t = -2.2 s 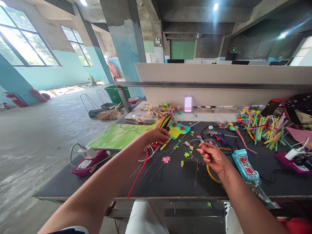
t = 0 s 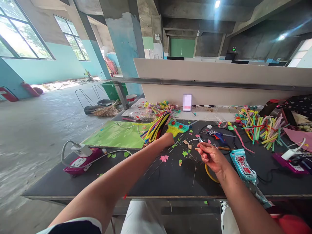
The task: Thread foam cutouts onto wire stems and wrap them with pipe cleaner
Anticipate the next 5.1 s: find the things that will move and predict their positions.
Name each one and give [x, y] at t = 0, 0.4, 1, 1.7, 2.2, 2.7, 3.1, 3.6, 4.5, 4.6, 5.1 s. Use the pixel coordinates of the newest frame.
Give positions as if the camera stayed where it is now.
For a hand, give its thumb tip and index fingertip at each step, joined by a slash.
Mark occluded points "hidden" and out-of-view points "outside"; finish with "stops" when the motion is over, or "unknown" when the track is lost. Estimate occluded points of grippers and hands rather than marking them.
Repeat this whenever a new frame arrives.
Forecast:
left hand: [180, 135]/[178, 132] [174, 128]/[172, 129] [177, 128]/[179, 129] [173, 121]/[178, 121] [173, 112]/[176, 109] [173, 108]/[178, 107] [171, 107]/[176, 106] [174, 105]/[173, 104] [166, 106]/[165, 109] [167, 107]/[166, 109] [175, 115]/[173, 116]

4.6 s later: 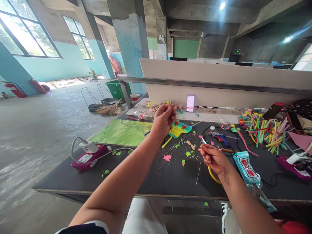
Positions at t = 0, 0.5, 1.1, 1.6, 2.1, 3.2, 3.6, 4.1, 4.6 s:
bunch of thin wire stems: [200, 162] [200, 163] [199, 164] [198, 164] [199, 164] [203, 161] [201, 163] [213, 169] [206, 162]
left hand: [174, 107]/[172, 110] [180, 116]/[178, 116] [182, 122]/[179, 121] [180, 121]/[180, 120] [183, 123]/[183, 122] [208, 148]/[203, 151] [208, 150]/[204, 153] [199, 134]/[201, 132] [193, 144]/[204, 149]
right hand: [203, 148]/[201, 148] [202, 148]/[200, 148] [200, 149]/[199, 149] [200, 149]/[199, 149] [201, 149]/[200, 149] [207, 144]/[205, 144] [206, 146]/[204, 146] [216, 143]/[216, 147] [209, 145]/[209, 146]

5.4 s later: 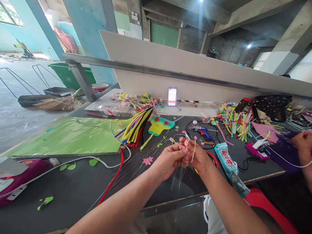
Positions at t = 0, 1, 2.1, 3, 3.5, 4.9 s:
bunch of thin wire stems: [183, 166] [186, 163] [183, 167] [181, 169] [187, 173] [185, 169]
left hand: [188, 150]/[188, 154] [193, 155]/[190, 160] [192, 156]/[188, 160] [192, 155]/[188, 158] [172, 135]/[197, 156] [191, 155]/[188, 157]
right hand: [187, 145]/[187, 145] [196, 144]/[194, 145] [196, 148]/[193, 152] [192, 148]/[191, 151] [194, 147]/[195, 151] [190, 144]/[189, 148]

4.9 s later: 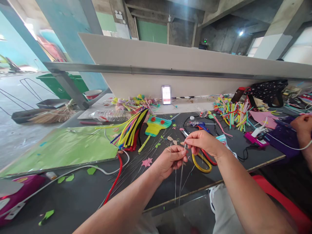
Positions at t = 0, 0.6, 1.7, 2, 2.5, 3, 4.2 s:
left hand: [187, 152]/[185, 154] [187, 152]/[186, 154] [183, 152]/[183, 155] [184, 152]/[184, 156] [175, 142]/[177, 140] [176, 144]/[178, 144] [179, 144]/[178, 147]
right hand: [186, 141]/[185, 145] [183, 143]/[183, 144] [182, 147]/[181, 148] [180, 146]/[181, 148] [179, 146]/[181, 147] [179, 145]/[180, 146] [173, 150]/[175, 151]

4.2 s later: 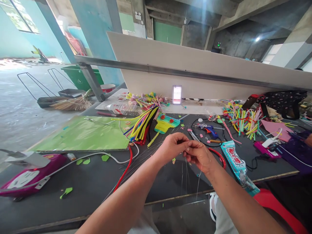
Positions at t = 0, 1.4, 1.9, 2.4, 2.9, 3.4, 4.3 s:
bunch of thin wire stems: [187, 164] [187, 167] [190, 169] [192, 171] [196, 166] stops
left hand: [191, 143]/[189, 146] [193, 150]/[192, 152] [199, 153]/[197, 156] [199, 155]/[202, 160] [198, 152]/[199, 151] [204, 155]/[205, 161] [201, 157]/[199, 163]
right hand: [185, 148]/[186, 150] [196, 146]/[194, 144] [199, 148]/[199, 151] [200, 150]/[201, 152] [201, 148]/[203, 151] [201, 153]/[201, 155] [201, 150]/[201, 156]

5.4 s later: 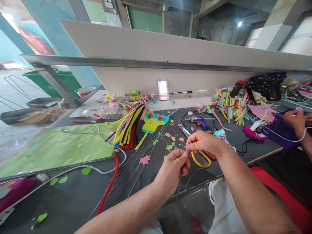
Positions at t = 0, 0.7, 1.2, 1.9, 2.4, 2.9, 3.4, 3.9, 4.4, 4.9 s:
bunch of thin wire stems: [182, 165] [182, 163] [183, 163] [176, 162] [172, 163] [168, 163] [163, 165] [166, 156] [163, 155] [193, 180]
yellow pipe cleaner: hidden hidden hidden hidden [111, 130] [79, 128] [229, 158] [210, 160] [220, 161] [262, 140]
left hand: [189, 152]/[189, 158] [187, 152]/[187, 159] [185, 153]/[186, 160] [182, 148]/[181, 157] unknown
right hand: [186, 149]/[188, 150] [185, 146]/[187, 152] [182, 150]/[188, 153] [176, 145]/[183, 147] [114, 127]/[112, 128] [82, 124]/[73, 126] [215, 109]/[207, 100] [188, 144]/[186, 147] [202, 134]/[198, 134] [223, 162]/[222, 162]

